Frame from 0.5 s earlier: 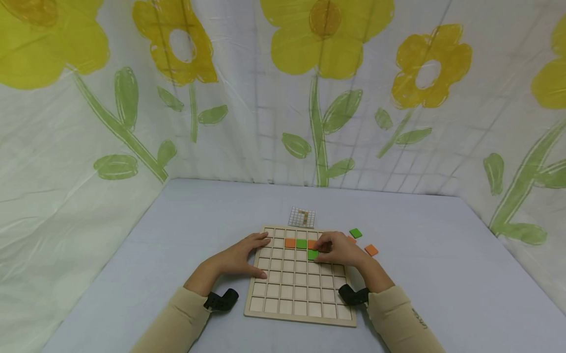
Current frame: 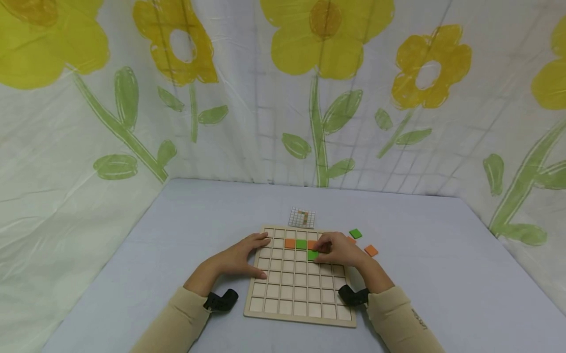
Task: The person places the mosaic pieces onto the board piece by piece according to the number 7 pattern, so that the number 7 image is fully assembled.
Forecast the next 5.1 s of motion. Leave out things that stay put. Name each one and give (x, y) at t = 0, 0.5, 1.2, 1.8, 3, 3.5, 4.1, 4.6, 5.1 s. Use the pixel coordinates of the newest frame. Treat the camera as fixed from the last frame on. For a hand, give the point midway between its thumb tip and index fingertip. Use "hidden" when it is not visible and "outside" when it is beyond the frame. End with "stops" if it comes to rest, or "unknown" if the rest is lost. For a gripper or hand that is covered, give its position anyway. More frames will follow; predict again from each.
orange square mosaic tile: (371, 251) (371, 251) (371, 251) (371, 251) (369, 251) (367, 250) (365, 249) (358, 249) (349, 251)
right hand: (309, 258) (317, 252) (350, 243) (367, 245) (366, 251) (366, 251) (363, 251) (357, 251) (349, 251)

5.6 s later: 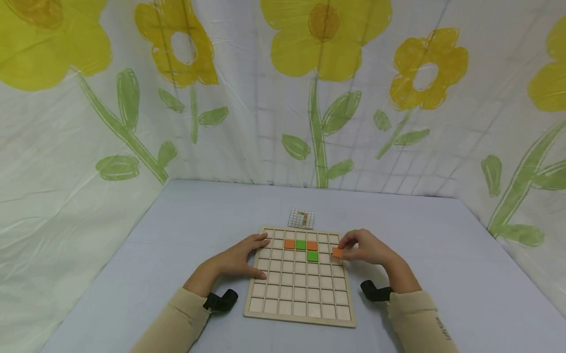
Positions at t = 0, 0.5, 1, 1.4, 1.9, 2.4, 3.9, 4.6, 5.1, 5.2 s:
orange square mosaic tile: (338, 252) (324, 256) (318, 260) (315, 263) (313, 266) stops
right hand: (336, 253) (323, 257) (315, 262) (312, 265) (311, 268) (311, 269) (349, 230) (353, 233) stops

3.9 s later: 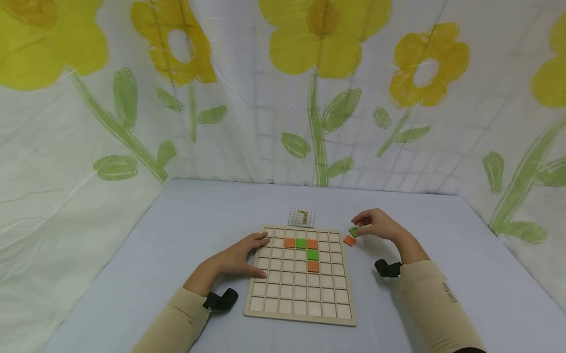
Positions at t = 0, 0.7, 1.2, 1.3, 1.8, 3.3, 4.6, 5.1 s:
green square mosaic tile: (354, 232) (355, 232) (356, 232) (356, 232) (358, 230) (329, 261) (313, 277) (313, 278)
right hand: (349, 228) (354, 232) (355, 233) (355, 234) (358, 232) (327, 264) (311, 279) (311, 280)

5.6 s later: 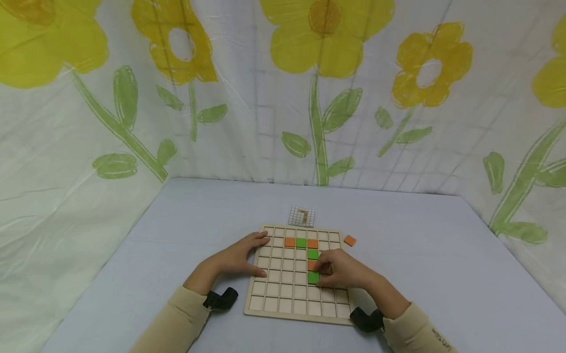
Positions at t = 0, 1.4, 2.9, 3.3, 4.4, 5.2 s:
orange square mosaic tile: (350, 240) (350, 240) (352, 240) (349, 236) (328, 266) (317, 287)
right hand: (311, 280) (348, 235) (348, 240) (346, 238) (324, 267) (311, 288)

